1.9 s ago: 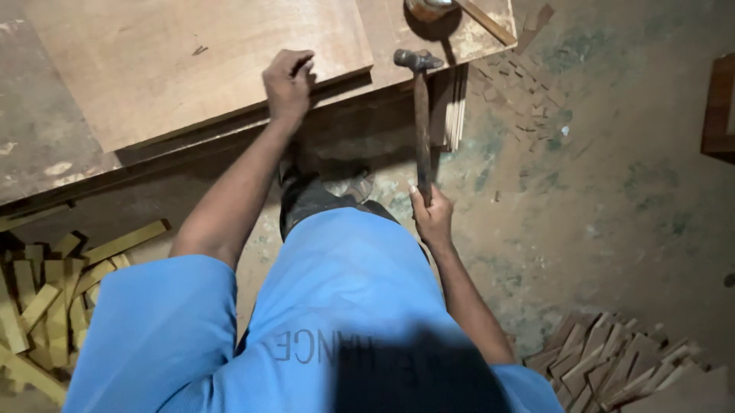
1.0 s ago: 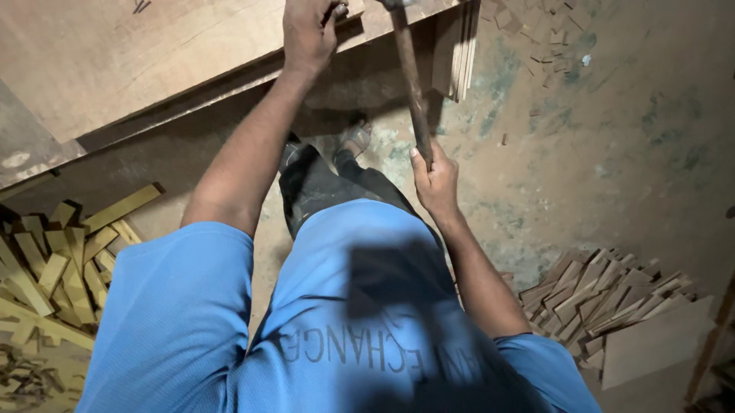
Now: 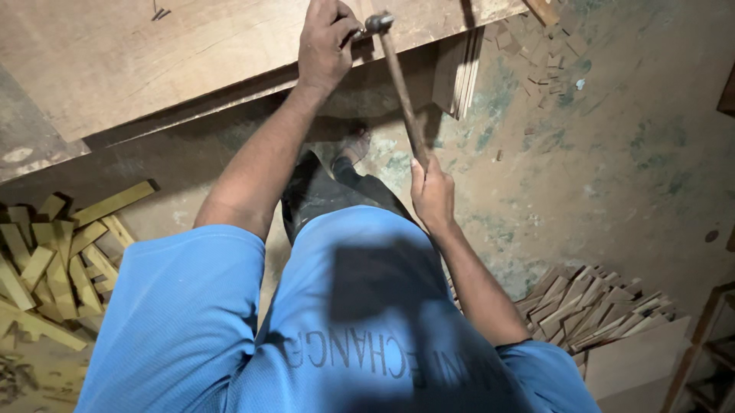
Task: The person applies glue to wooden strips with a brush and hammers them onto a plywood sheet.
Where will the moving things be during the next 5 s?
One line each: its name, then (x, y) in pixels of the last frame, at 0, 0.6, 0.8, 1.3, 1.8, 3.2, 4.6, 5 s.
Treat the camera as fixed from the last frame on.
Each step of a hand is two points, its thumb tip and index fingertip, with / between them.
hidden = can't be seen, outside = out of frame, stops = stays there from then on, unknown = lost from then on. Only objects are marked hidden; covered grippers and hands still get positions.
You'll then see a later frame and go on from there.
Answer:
wooden-handled hammer: (402, 92) (415, 95) (418, 103) (406, 107) (397, 101) (391, 104) (405, 97) (396, 87)
small metal nail: (362, 32) (355, 46) stops
left hand: (352, 32)/(355, 28) (350, 45)/(347, 18) (338, 46)/(342, 26) (341, 54)/(350, 32) (349, 55)/(360, 25) (343, 55)/(354, 31) (347, 59)/(351, 25) (345, 66)/(348, 35)
right hand: (416, 163)/(421, 157) (420, 168)/(418, 172) (420, 175)/(410, 182) (412, 167)/(401, 169) (411, 167)/(399, 172) (408, 162)/(397, 170) (418, 150)/(410, 160) (419, 144)/(412, 156)

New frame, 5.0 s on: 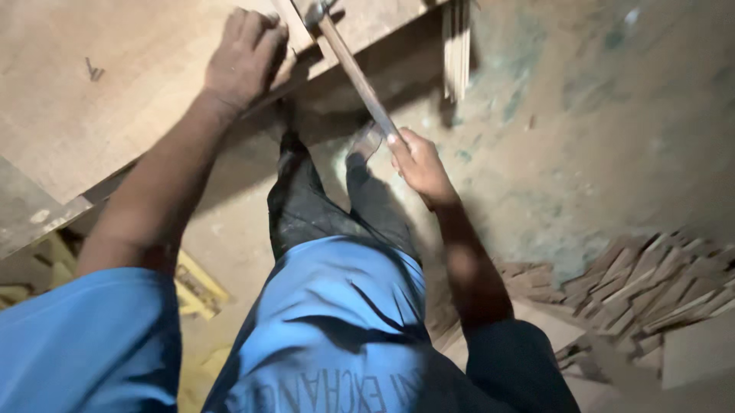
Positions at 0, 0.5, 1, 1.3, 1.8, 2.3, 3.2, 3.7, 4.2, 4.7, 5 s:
wooden-handled hammer: (355, 75) (375, 77) (375, 112) (375, 77) (464, 131) (382, 105) (388, 95) (356, 95) (378, 98) (371, 119) (365, 113)
left hand: (289, 64)/(281, 30) (294, 62)/(283, 32) (303, 64)/(285, 20) (302, 62)/(284, 19) (303, 64)/(288, 16) (301, 65)/(288, 15) (295, 65)/(277, 9) (287, 71)/(266, 21) (274, 72)/(259, 37) (128, 36)/(130, 37) (134, 38)/(138, 36)
right hand: (392, 137)/(388, 151) (396, 167)/(402, 154) (390, 178)/(395, 169) (404, 168)/(413, 159) (406, 172)/(412, 163) (398, 162)/(410, 158) (399, 155)/(393, 163) (385, 145)/(378, 160) (397, 153)/(394, 167) (383, 175)/(386, 187) (379, 181)/(383, 187)

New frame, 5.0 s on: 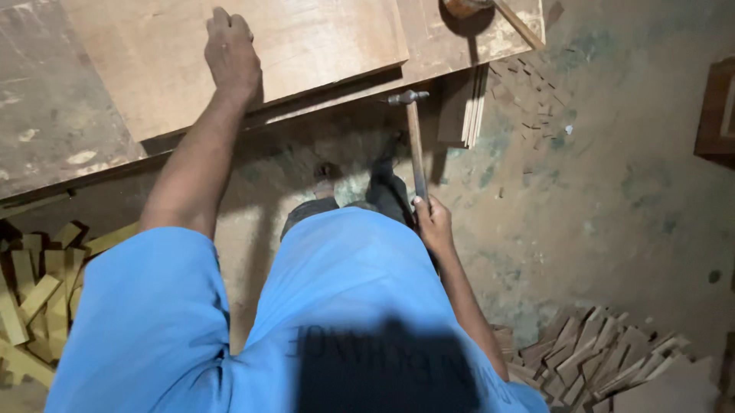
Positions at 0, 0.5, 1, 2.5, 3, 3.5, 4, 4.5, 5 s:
wooden-handled hammer: (415, 145) (420, 145) (425, 141) (399, 112) (409, 115) (398, 143) (398, 120) (417, 83) (483, 125)
left hand: (239, 38)/(245, 38) (319, 64)/(319, 63) (346, 67)/(346, 62) (351, 67)/(350, 64) (349, 78)/(345, 58) (332, 84)/(335, 67) (323, 82)/(334, 67) (330, 85)/(335, 68) (332, 84)/(336, 67)
right hand: (417, 201)/(416, 209) (421, 206)/(421, 197) (421, 195)/(421, 203) (411, 177)/(414, 173) (417, 177)/(420, 180) (427, 184)/(435, 177) (433, 143)/(446, 131) (417, 160)/(418, 165) (428, 183)/(430, 182)

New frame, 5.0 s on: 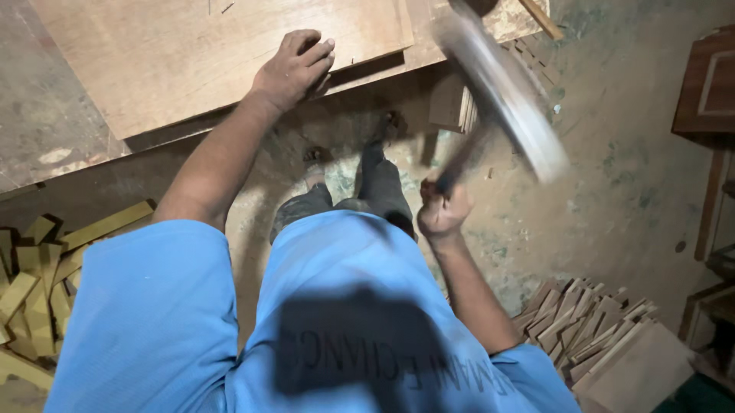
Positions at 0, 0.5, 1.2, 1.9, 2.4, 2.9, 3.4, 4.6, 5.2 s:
wooden-handled hammer: (482, 126) (406, 119) (381, 110) (393, 95) (385, 113) (372, 117) (353, 114) (366, 131) (386, 103)
small metal nail: (226, 8) (226, 8) (226, 8) (221, 40) (283, 90) (286, 82) hidden (298, 74) (298, 74)
left hand: (324, 76)/(329, 58) (317, 72)/(330, 57) (320, 75)/(316, 54) (225, 43)/(234, 34) (290, 79)/(292, 70) (292, 72)/(294, 65) (292, 69)/(288, 49) (277, 85)/(276, 67) (272, 83)/(280, 68)
right hand: (426, 184)/(426, 182) (405, 170)/(412, 165) (390, 168)/(397, 173) (400, 166)/(402, 160) (401, 175)/(400, 184) (395, 180)/(396, 181) (382, 171)/(386, 169) (397, 180)/(402, 181) (396, 171)/(399, 167)

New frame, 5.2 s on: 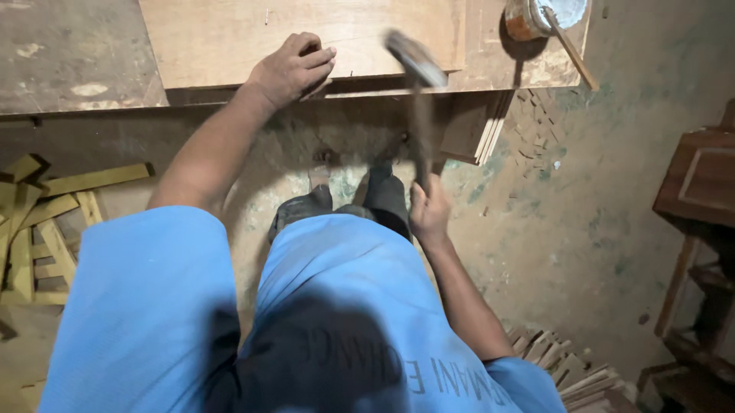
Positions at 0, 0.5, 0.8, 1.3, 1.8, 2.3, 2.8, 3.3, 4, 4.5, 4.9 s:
wooden-handled hammer: (420, 120) (437, 162) (470, 200) (396, 106) (727, 274) (573, 317) (302, 64) (301, 108) (248, 103) (252, 90) (264, 97)
small metal nail: (266, 17) (266, 17) (266, 17) hidden hidden hidden (135, 67) (124, 66) stops
left hand: (320, 75)/(332, 63) (320, 77)/(331, 64) (321, 76)/(330, 62) (300, 48)/(297, 35) (254, 13)/(253, 17) (199, 74)/(197, 64) (170, 66)/(163, 50) (169, 61)/(163, 50) (172, 66)/(154, 39) (170, 61)/(153, 41) (181, 63)/(163, 41)
right hand: (415, 186)/(417, 183) (407, 187)/(411, 180) (413, 182)/(418, 178) (403, 168)/(403, 172) (525, 231)/(535, 195) (647, 168)/(584, 170) (324, 146)/(329, 147) (317, 175)/(325, 177) (294, 161)/(301, 154) (299, 155)/(307, 152) (302, 158)/(313, 157)

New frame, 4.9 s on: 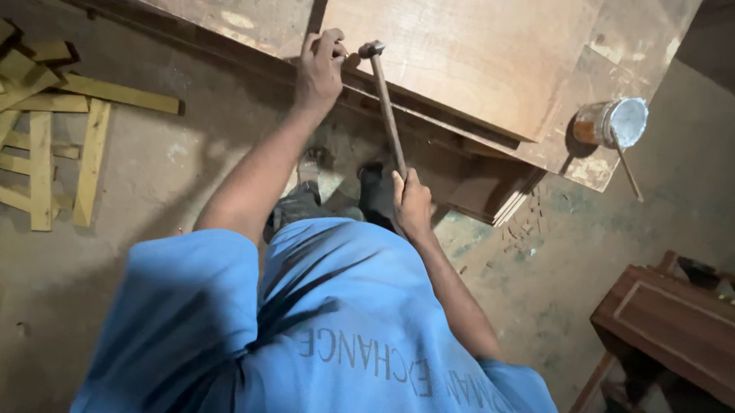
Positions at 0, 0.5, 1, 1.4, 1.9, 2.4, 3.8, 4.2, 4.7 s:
wooden-handled hammer: (387, 112) (398, 125) (393, 108) (388, 104) (417, 106) (503, 213) (414, 135) (406, 139) (387, 137)
left hand: (339, 57)/(342, 37) (333, 52)/(340, 29) (332, 50)/(337, 33) (334, 52)/(340, 40) (334, 58)/(340, 43) (332, 61)/(341, 45) outside outside outside
right hand: (395, 173)/(400, 176) (404, 185)/(406, 185) (401, 172)/(402, 172) (401, 170)/(405, 172) (412, 175)/(417, 177) (411, 180)/(412, 176) (411, 177)/(415, 190) (406, 186)/(409, 190) (390, 183)/(398, 191)

